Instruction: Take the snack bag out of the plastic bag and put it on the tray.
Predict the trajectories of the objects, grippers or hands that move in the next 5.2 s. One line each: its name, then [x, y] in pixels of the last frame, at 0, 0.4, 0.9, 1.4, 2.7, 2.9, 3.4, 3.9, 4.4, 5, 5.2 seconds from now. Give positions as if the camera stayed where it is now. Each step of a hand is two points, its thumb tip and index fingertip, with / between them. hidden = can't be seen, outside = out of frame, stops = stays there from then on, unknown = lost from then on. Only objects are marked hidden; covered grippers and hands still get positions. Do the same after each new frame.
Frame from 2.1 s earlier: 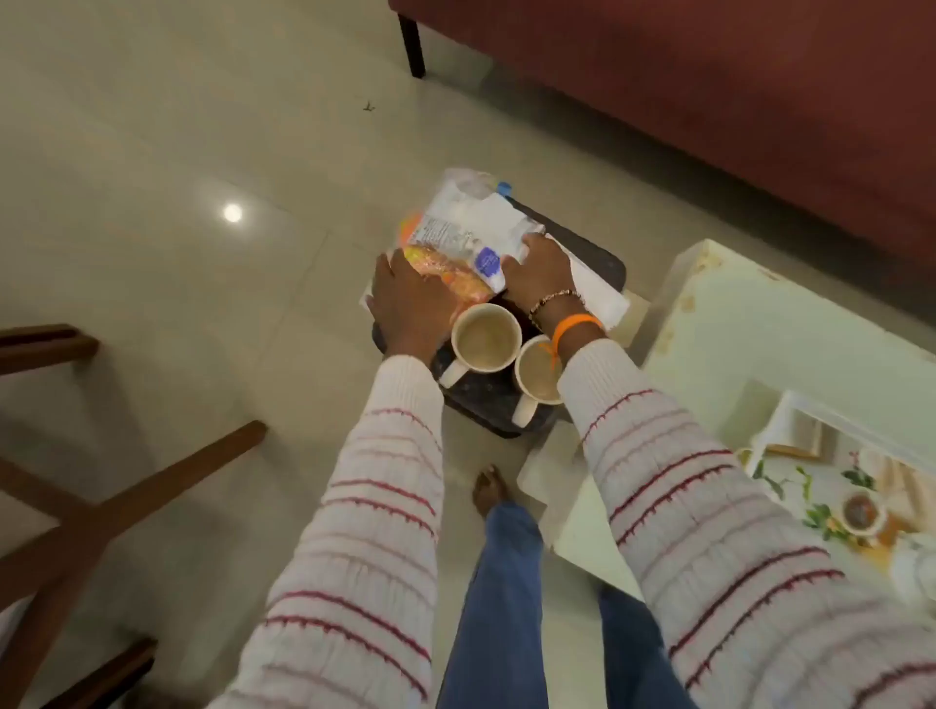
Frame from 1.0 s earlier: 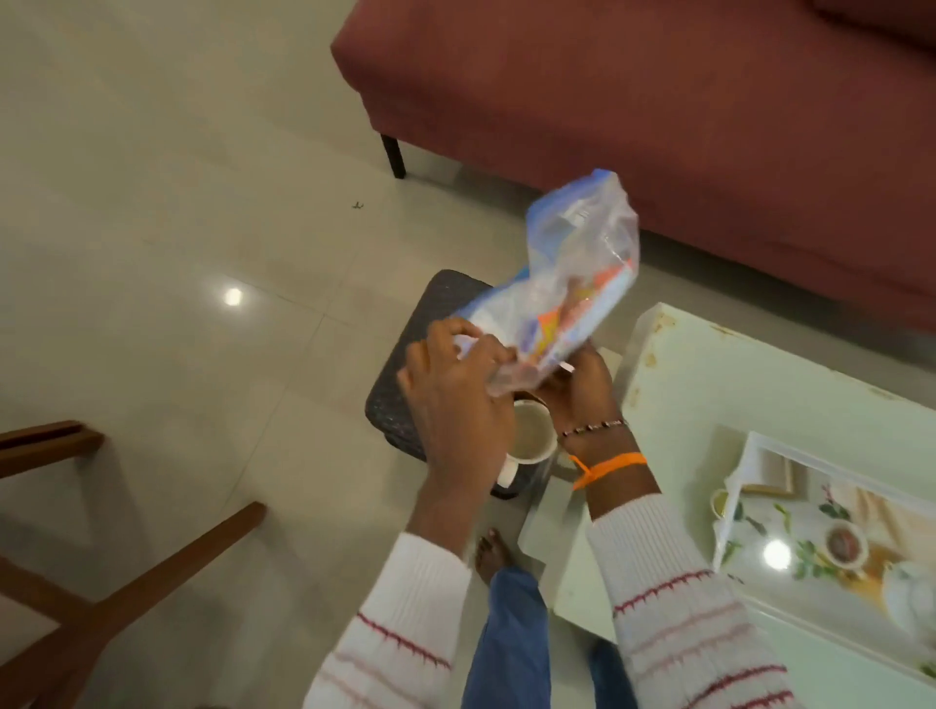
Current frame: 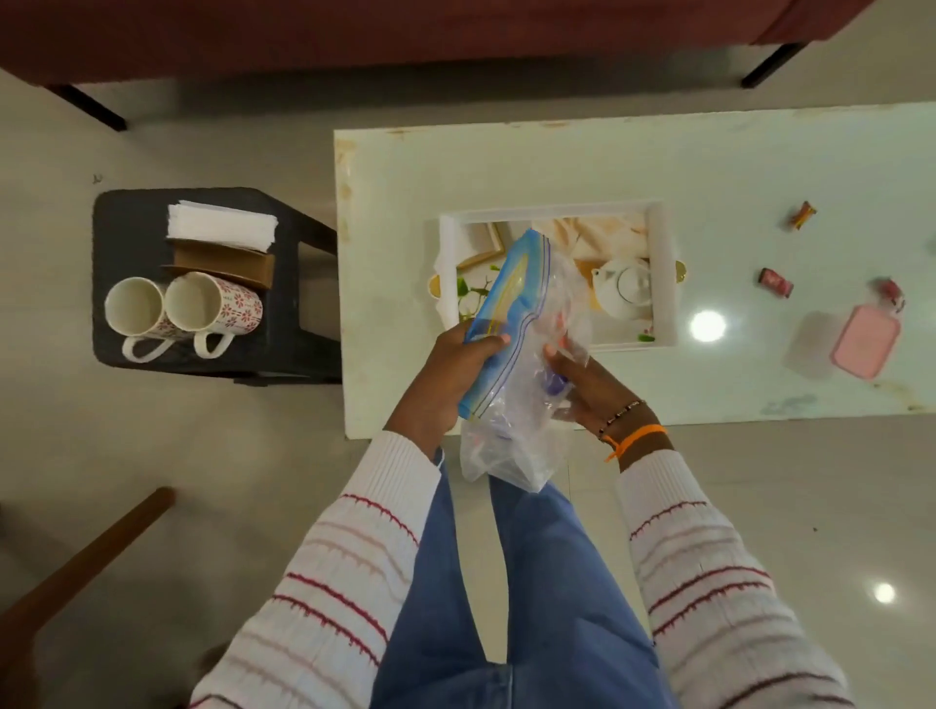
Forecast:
clear zip bag with blue seal: [524, 358] [577, 384] [606, 391] [603, 416] [637, 394] [636, 393] [641, 388] [655, 381] [649, 378] [656, 354] [656, 354]
orange Kurkure snack packet: hidden hidden hidden hidden [732, 285] [672, 303] [675, 303] [685, 302] stops
orange Kurkure snack packet: hidden hidden hidden hidden [617, 376] [613, 374] [617, 373] [592, 374] [759, 317] [694, 237] [659, 241]
left hand: [503, 337]/[508, 331] [568, 365]/[576, 374] [551, 372]/[543, 402] [571, 379]/[565, 398] [584, 361]/[590, 380] [582, 358]/[589, 376] [588, 361]/[596, 378] [597, 358]/[604, 376] [595, 345]/[599, 363] [599, 337]/[605, 353] [595, 337]/[606, 349]
right hand: [539, 345]/[524, 349] [586, 334]/[573, 351] [683, 370]/[689, 334] [549, 380]/[559, 376] [750, 287]/[735, 299] [708, 319]/[693, 309] [727, 321]/[719, 311] [588, 389]/[595, 384] [807, 324]/[779, 305] [728, 254]/[709, 235] [700, 246]/[682, 232]

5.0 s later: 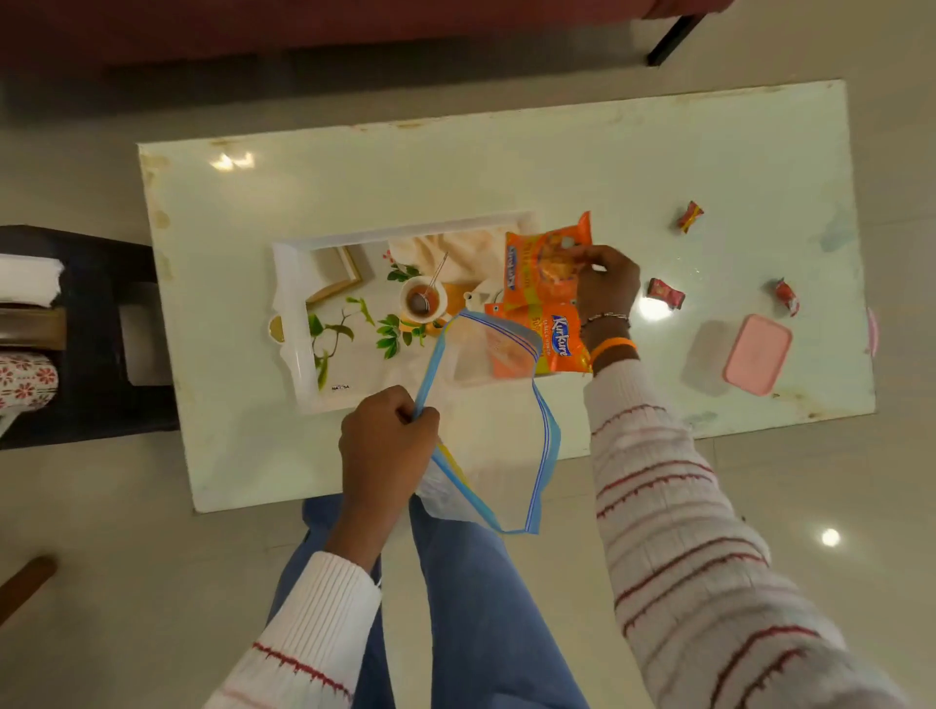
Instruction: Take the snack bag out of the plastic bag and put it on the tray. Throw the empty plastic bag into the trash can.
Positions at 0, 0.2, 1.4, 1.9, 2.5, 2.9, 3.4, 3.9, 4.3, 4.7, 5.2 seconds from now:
clear zip bag with blue seal: [486, 424] [487, 424] [477, 448] [442, 443] [400, 489] [399, 494] [411, 484] [478, 469] [465, 481] [544, 529] [807, 559]
orange Kurkure snack packet: [547, 263] [520, 264] [528, 259] stops
orange Kurkure snack packet: hidden hidden [451, 467] [628, 331] [467, 360] [464, 364] [469, 373] stops
left hand: [422, 405]/[418, 432] [420, 404]/[416, 429] [408, 425]/[400, 455] [366, 420]/[344, 454] [325, 471]/[319, 491] [328, 476]/[325, 494] [371, 438]/[377, 453] [376, 396]/[365, 381] [398, 442]/[394, 432] [443, 498]/[459, 461] [709, 460]/[680, 494]
right hand: [588, 280]/[569, 256] [567, 267]/[548, 251] [440, 429]/[440, 410] [663, 326]/[663, 289] [496, 397]/[460, 369] [491, 421]/[461, 373] [417, 619]/[431, 498] [532, 497]/[503, 495] [586, 533]/[620, 508] [615, 582]/[640, 554] [831, 643]/[856, 660]

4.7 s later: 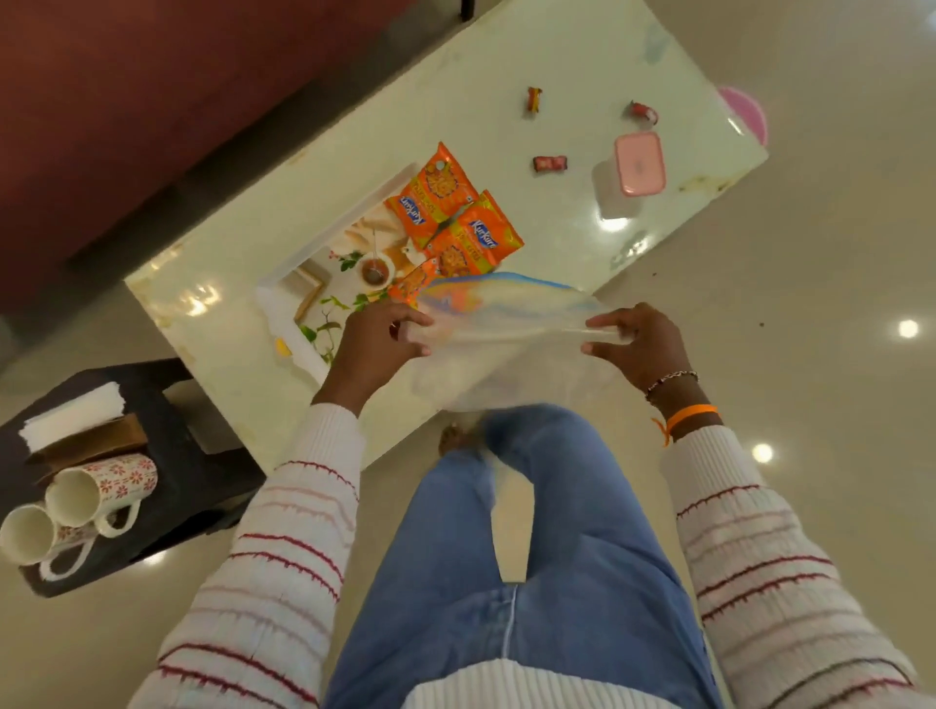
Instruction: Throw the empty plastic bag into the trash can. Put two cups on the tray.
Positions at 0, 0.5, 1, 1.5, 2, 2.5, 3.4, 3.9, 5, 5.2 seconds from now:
clear zip bag with blue seal: [512, 336] [710, 255] [806, 228] [843, 108] [822, 58] [747, 99] hidden hidden hidden hidden
white floral mug: [99, 488] [99, 488] [99, 488] [99, 488] [99, 488] [99, 488] [99, 488] [99, 488] [113, 474] [119, 472]
left hand: [430, 350]/[428, 321] [603, 231]/[620, 281] [797, 213]/[776, 211] [789, 118]/[813, 99] [796, 76]/[810, 64] [774, 79]/[782, 73] [582, 273]/[574, 256] [399, 430]/[392, 412] [39, 572]/[47, 574] [41, 568]/[65, 560]
right hand: [583, 345]/[593, 320] [765, 303]/[779, 298] [872, 212]/[840, 223] outside/[856, 117] [857, 67]/[862, 52] [774, 98]/[762, 105] [591, 249]/[576, 253] [402, 390]/[387, 398] [89, 542]/[106, 538] [96, 533]/[113, 542]

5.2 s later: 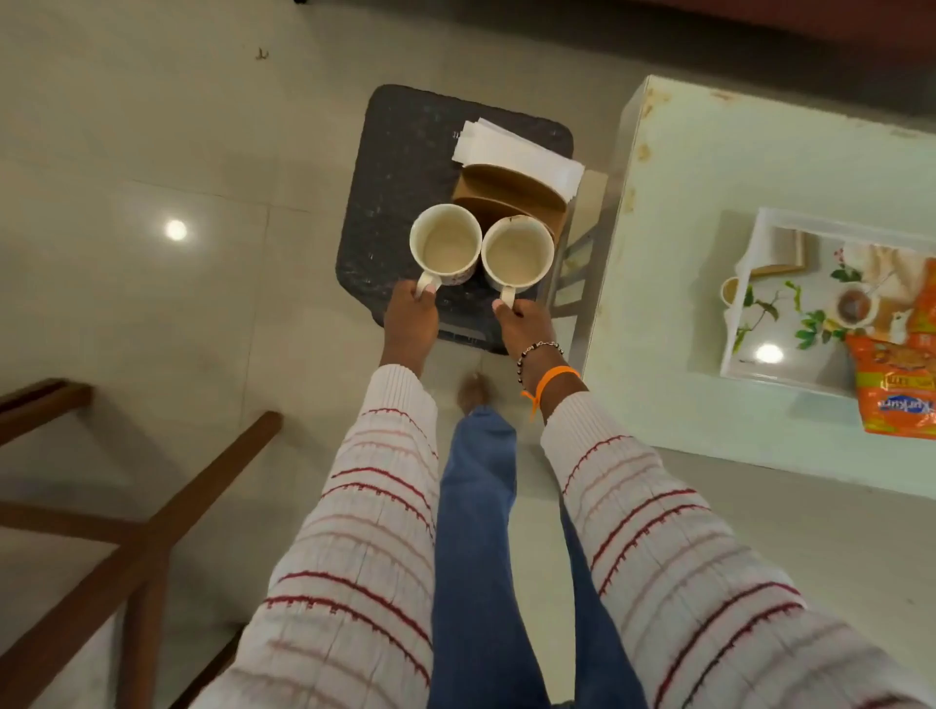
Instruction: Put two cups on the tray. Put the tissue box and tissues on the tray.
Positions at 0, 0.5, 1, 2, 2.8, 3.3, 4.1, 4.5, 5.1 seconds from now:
white floral mug: [446, 243] [545, 306] [859, 346] [818, 347] [801, 349] stops
white floral mug: [518, 253] [594, 297] [883, 355] [870, 354] [883, 354] stops
brown wooden tissue holder: [510, 194] [510, 194] [510, 194] [510, 194] [510, 194] [506, 209] [791, 261] [823, 299] [803, 298]
left hand: [428, 283]/[428, 288] [530, 346]/[544, 368] [802, 386]/[811, 406] [797, 388]/[803, 399] [640, 340]/[660, 333] [477, 225]/[450, 189] [784, 268]/[788, 261] [826, 305]/[832, 302] [738, 273]/[748, 258]
right hand: [492, 299]/[493, 321] [598, 342]/[599, 360] [878, 405]/[879, 415] [851, 396]/[865, 400] [710, 308]/[692, 311] [571, 214]/[570, 184] [863, 255]/[861, 242] [897, 293]/[883, 281] [859, 261]/[836, 245]

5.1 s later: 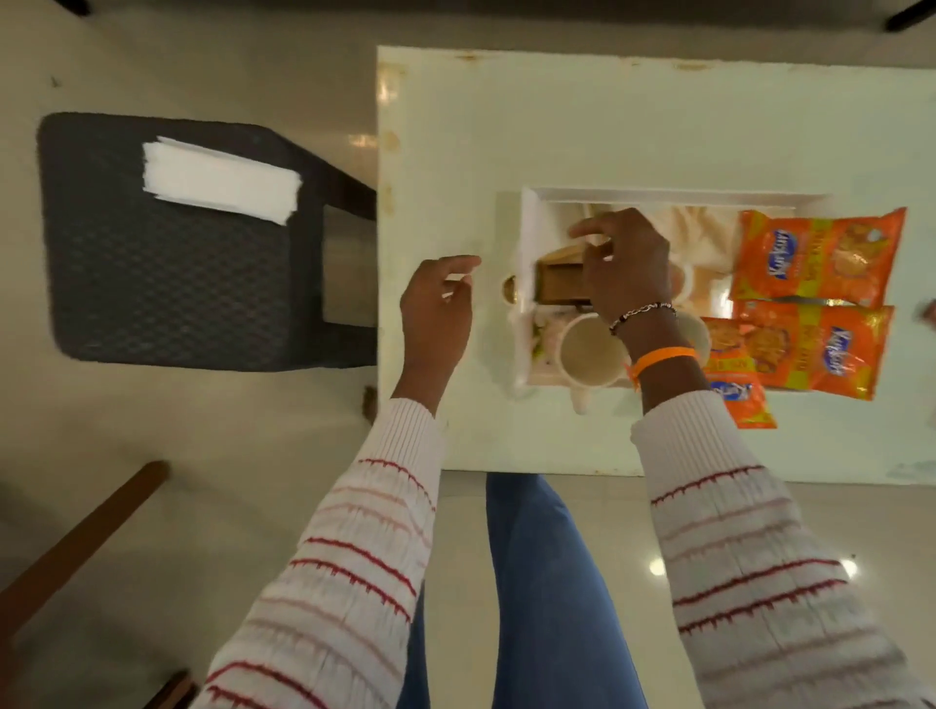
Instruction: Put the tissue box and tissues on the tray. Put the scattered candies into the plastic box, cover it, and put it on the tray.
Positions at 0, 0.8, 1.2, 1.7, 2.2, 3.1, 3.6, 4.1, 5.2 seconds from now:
stack of white tissues: [221, 180] [230, 184] [268, 200] [512, 290] [616, 274] [631, 280] [612, 282] stops
left hand: [460, 282]/[473, 261] [206, 246]/[232, 233] [218, 194]/[247, 199] [456, 280]/[463, 269] [573, 287]/[571, 269] [599, 294]/[614, 280] [806, 410]/[835, 412] outside outside
right hand: [597, 246]/[572, 229] [257, 195]/[293, 191] [301, 195]/[303, 183] [550, 294]/[553, 280] [670, 283]/[669, 262] [707, 293]/[694, 280] [852, 414]/[842, 396] outside outside

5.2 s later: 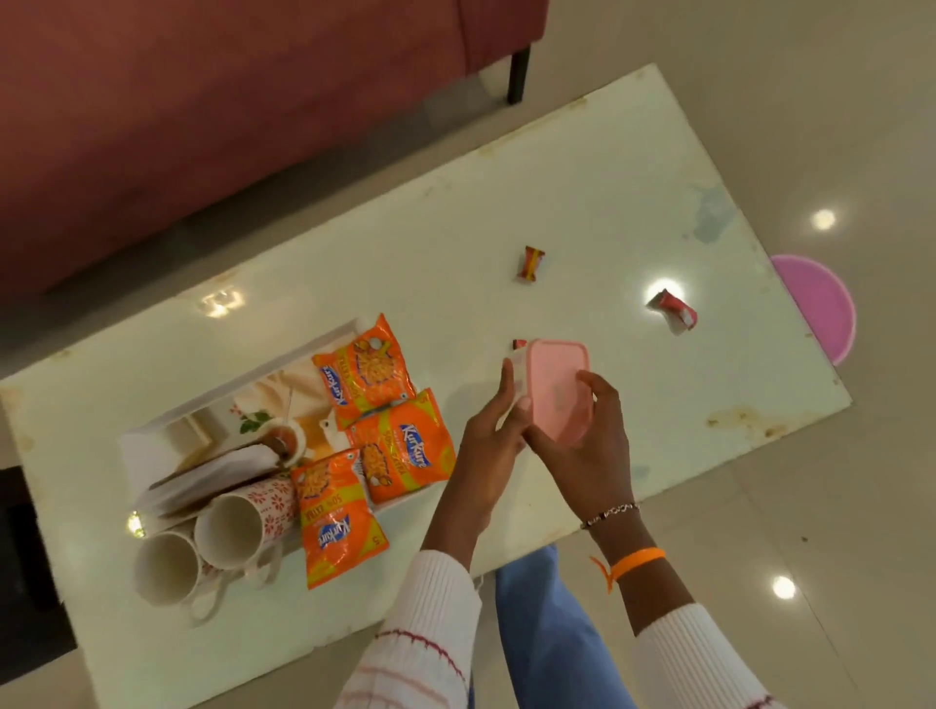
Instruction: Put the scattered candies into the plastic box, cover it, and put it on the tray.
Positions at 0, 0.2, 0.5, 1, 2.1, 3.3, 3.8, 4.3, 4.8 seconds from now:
small clear plastic box: [535, 392] [528, 405] [498, 401] [499, 416] [487, 381] [532, 377] [541, 379] [533, 385] [526, 400]
pink plastic lid: [559, 389] [544, 396] [551, 393] [587, 433] [582, 437] [582, 437] [582, 437] [582, 437] [587, 426]
red wrapped candy: [519, 345] [519, 345] [519, 345] [519, 345] [495, 382] [537, 379] [543, 380] [543, 381] [528, 391]
gold and brown wrapped candy: [531, 263] [531, 263] [531, 263] [531, 263] [531, 262] [517, 369] [524, 370] [522, 375] [508, 385]
red wrapped candy: [674, 308] [674, 308] [674, 308] [674, 308] [674, 308] [667, 300] [627, 362] [523, 417] [519, 433]
left hand: [526, 395]/[508, 357] [504, 399]/[490, 365] [469, 397]/[480, 387] [484, 414]/[462, 382] [463, 387]/[445, 356] [507, 379]/[494, 351] [516, 380]/[502, 353] [510, 390]/[495, 365] [510, 406]/[481, 379]
right hand: [517, 421]/[577, 370] [510, 427]/[561, 374] [542, 410]/[534, 394] [575, 437]/[605, 403] [548, 294]/[527, 272] [669, 343]/[660, 308] [642, 359]/[619, 340] [573, 388]/[560, 372] [562, 461]/[607, 410]

